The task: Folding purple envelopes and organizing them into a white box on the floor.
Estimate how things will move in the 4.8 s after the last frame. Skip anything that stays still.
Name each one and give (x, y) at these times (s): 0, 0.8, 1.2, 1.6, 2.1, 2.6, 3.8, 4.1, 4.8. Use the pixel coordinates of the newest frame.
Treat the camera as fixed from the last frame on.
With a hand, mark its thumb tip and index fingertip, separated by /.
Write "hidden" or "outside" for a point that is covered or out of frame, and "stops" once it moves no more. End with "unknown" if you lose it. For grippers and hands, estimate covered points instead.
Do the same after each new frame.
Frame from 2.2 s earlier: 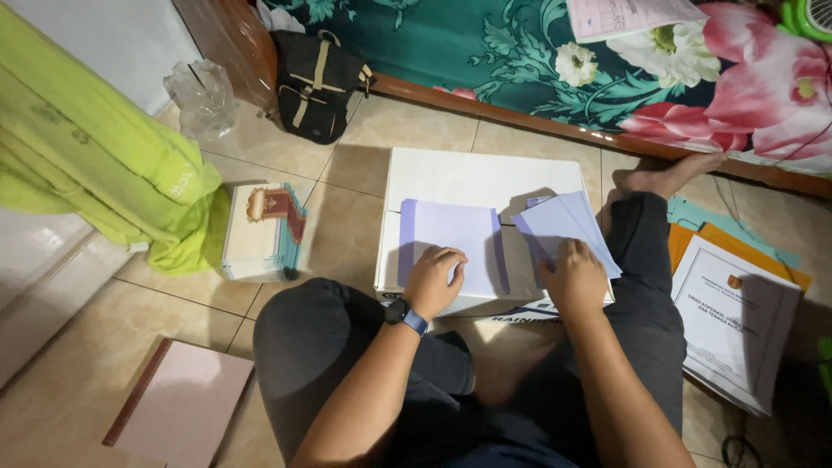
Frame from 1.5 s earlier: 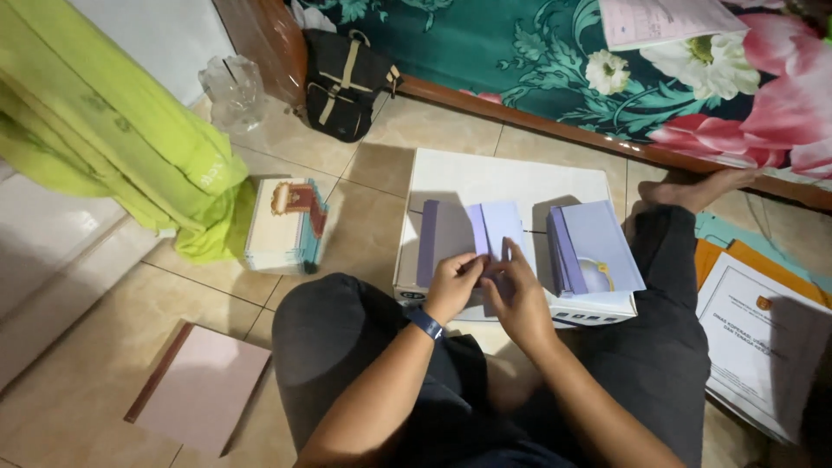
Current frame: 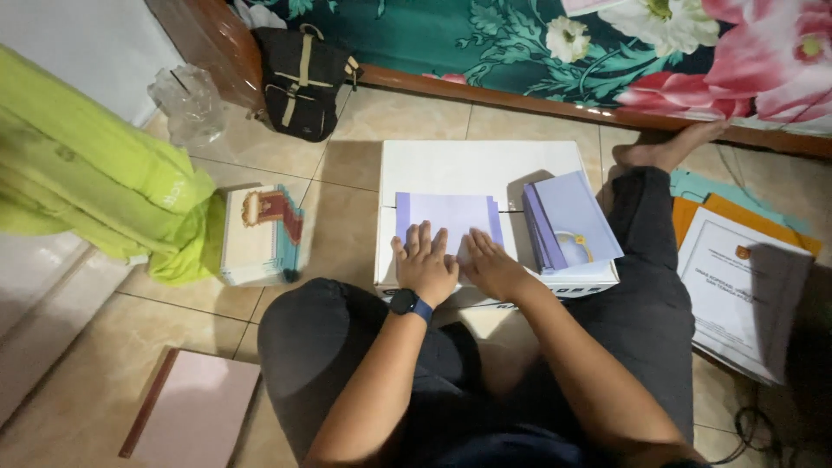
purple folded envelope card: (575, 220) (563, 219) (545, 225) (543, 231) (458, 231) (449, 238) (439, 234) (411, 236) (411, 236)
purple folded envelope card: hidden hidden hidden hidden (544, 242) (544, 242) (544, 242) (527, 237) (459, 222)
left hand: (451, 258)/(441, 232) (449, 259)/(439, 234) (447, 259)/(437, 236) (449, 258)/(446, 243) (446, 245)/(454, 239) (432, 240)/(431, 239) (443, 262)/(421, 228) (442, 260)/(426, 237) (460, 244)/(414, 215)
right hand: (463, 266)/(470, 238) (530, 255)/(574, 216) (517, 260)/(557, 231) (557, 240)/(558, 236) (449, 271)/(465, 239) (483, 255)/(479, 239) (470, 264)/(462, 240) (515, 266)/(544, 225) (538, 223)/(539, 228)

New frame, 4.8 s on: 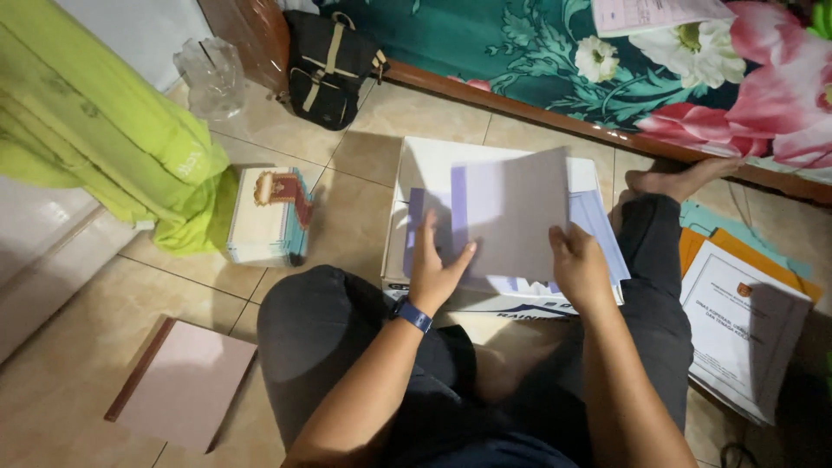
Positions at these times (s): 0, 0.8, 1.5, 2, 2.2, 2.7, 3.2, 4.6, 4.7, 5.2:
purple folded envelope card: (511, 217) (465, 233) (450, 229) (450, 229) (450, 229) hidden hidden hidden hidden hidden
purple folded envelope card: hidden (577, 246) (577, 231) (550, 236) (521, 220) (460, 239) stops
left hand: (475, 246)/(432, 212) (456, 263)/(464, 255) (473, 265)/(466, 240) (473, 263)/(466, 249) (479, 251)/(457, 226) (426, 249)/(412, 209) (458, 262)/(440, 240) (460, 259)/(450, 232) stops
right hand: (556, 234)/(556, 239) (487, 259)/(487, 240) (541, 253)/(579, 225) (594, 231)/(591, 233) (581, 224)/(573, 228) (495, 248)/(506, 251) (465, 255)/(469, 225) (542, 267)/(577, 248) (537, 268)/(574, 249) (542, 271)/(570, 250)

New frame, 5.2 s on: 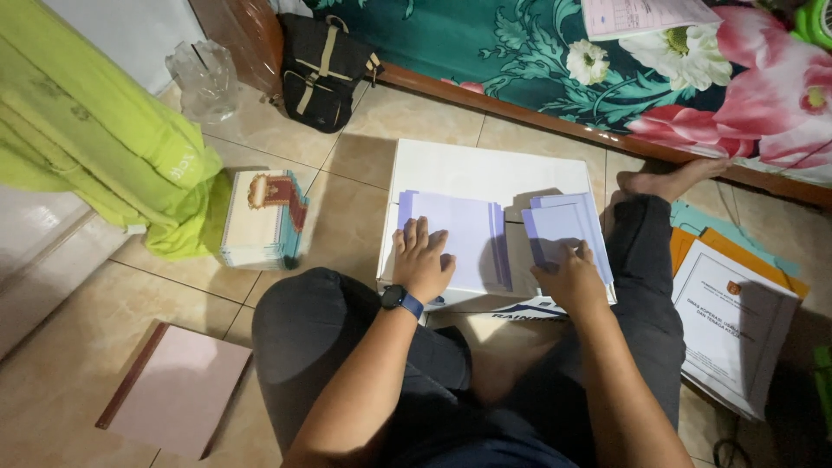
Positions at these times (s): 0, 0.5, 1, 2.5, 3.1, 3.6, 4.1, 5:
purple folded envelope card: (563, 237) (524, 216) (466, 225) (442, 226) (442, 226) (442, 226) hidden hidden
purple folded envelope card: hidden (572, 236) (572, 236) (565, 232) (473, 219) (467, 224) (449, 230) (451, 236)
left hand: (451, 258)/(442, 233) (479, 251)/(480, 237) (441, 238)/(445, 242) (463, 270)/(447, 235) (475, 250)/(476, 263) (425, 232)/(423, 227) (458, 259)/(458, 235) (462, 262)/(457, 237)
right hand: (534, 270)/(562, 248) (547, 252)/(546, 224) (486, 261)/(501, 231) (529, 272)/(557, 231) (468, 277)/(473, 237) (502, 257)/(518, 215) (488, 269)/(490, 261) (538, 258)/(573, 226)

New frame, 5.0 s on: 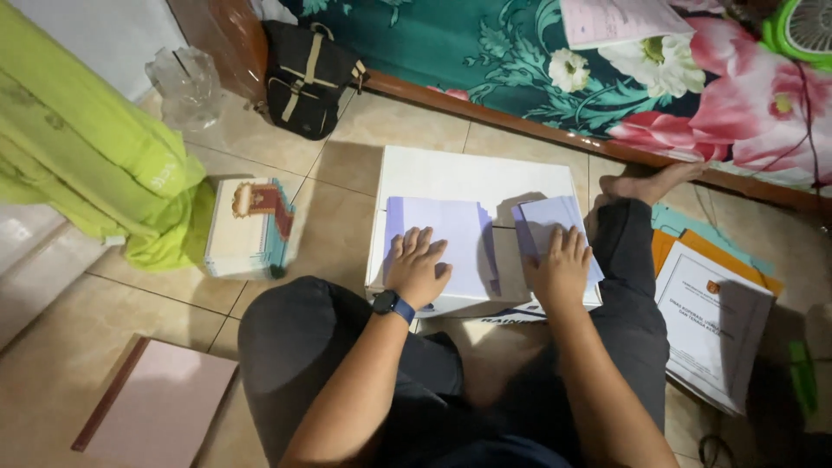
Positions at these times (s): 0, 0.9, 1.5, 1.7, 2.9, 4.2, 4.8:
purple folded envelope card: (553, 231) (554, 232) (556, 233) (555, 229) (445, 242) (444, 234) (444, 234)
purple folded envelope card: hidden hidden hidden hidden (556, 243) (557, 230) (510, 241)
left hand: (450, 267)/(444, 243) (448, 267)/(442, 243) (447, 268)/(441, 243) (447, 267)/(440, 243) (411, 243)/(394, 228) (420, 249)/(422, 236) (466, 268)/(469, 257)
right hand: (526, 261)/(559, 229) (522, 260)/(557, 237) (538, 254)/(548, 247) (551, 251)/(549, 245) (493, 278)/(488, 254) (517, 266)/(561, 224) (509, 259)/(510, 257)

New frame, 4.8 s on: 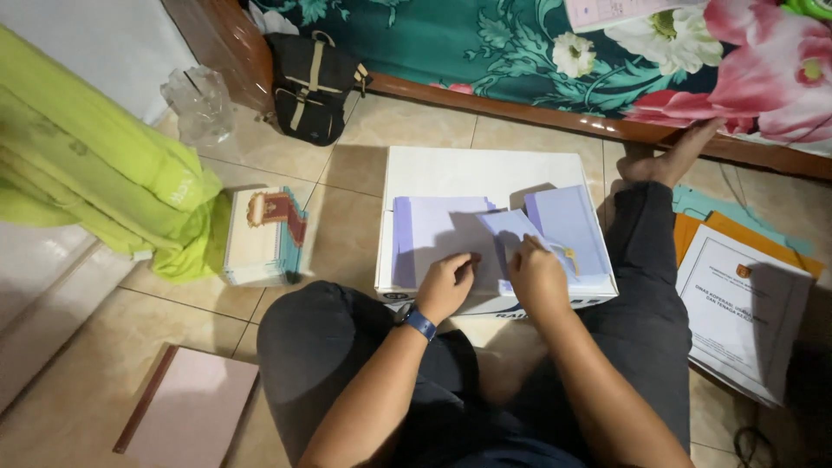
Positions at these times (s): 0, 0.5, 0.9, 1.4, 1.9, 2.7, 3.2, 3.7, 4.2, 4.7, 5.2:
purple folded envelope card: (517, 239) (597, 195) (567, 234) (479, 231) (445, 241) (433, 240) (439, 233) (440, 238) (440, 238) (440, 238) hidden
purple folded envelope card: hidden hidden hidden (575, 237) (575, 237) (575, 237) (575, 237) (570, 229) (473, 226) (456, 244) (433, 248)
left hand: (473, 269)/(476, 257) (469, 272)/(480, 263) (467, 273)/(479, 263) (465, 262)/(475, 261) (438, 242)/(443, 239) (450, 264)/(445, 244) (463, 270)/(442, 236) (461, 268)/(443, 236) (469, 254)/(473, 248) (430, 250)/(429, 247) (436, 277)/(440, 247)
right hand: (517, 258)/(519, 255) (613, 226)/(624, 218) (552, 266)/(563, 252) (470, 283)/(468, 271) (450, 292)/(451, 244) (483, 269)/(478, 253) (458, 262)/(462, 230) (548, 299)/(568, 241) (503, 272)/(487, 236) (496, 258)/(498, 222) (491, 270)/(485, 259)

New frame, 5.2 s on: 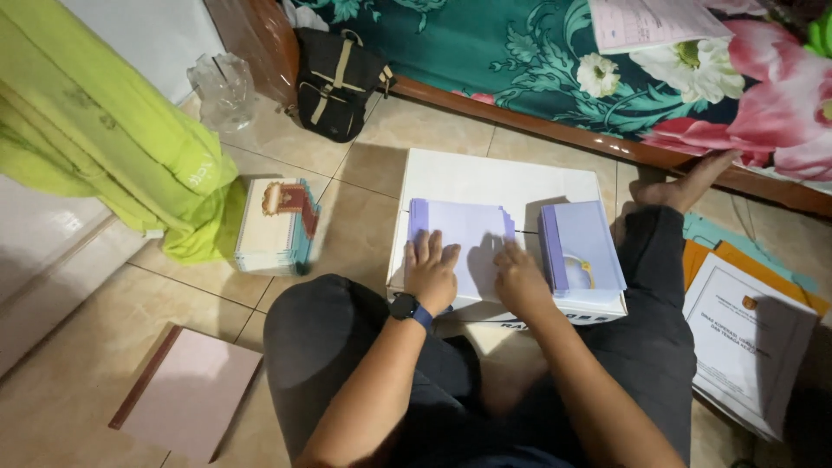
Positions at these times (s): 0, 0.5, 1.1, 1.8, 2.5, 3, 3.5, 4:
purple folded envelope card: (582, 246) (582, 246) (582, 246) (580, 235) (503, 242) (510, 241) (591, 238) (615, 231)
left hand: (450, 276)/(455, 247) (457, 270)/(450, 243) (457, 269)/(451, 241) (457, 269)/(450, 244) (479, 259)/(476, 253) (481, 261)/(481, 255) (470, 261)/(480, 259) (468, 262)/(481, 257)
right hand: (504, 274)/(498, 263) (465, 262)/(466, 231) (573, 262)/(629, 247) (573, 266)/(617, 247) (527, 256)/(531, 254) (489, 274)/(541, 237) (570, 262)/(609, 244) (607, 258)/(643, 227)

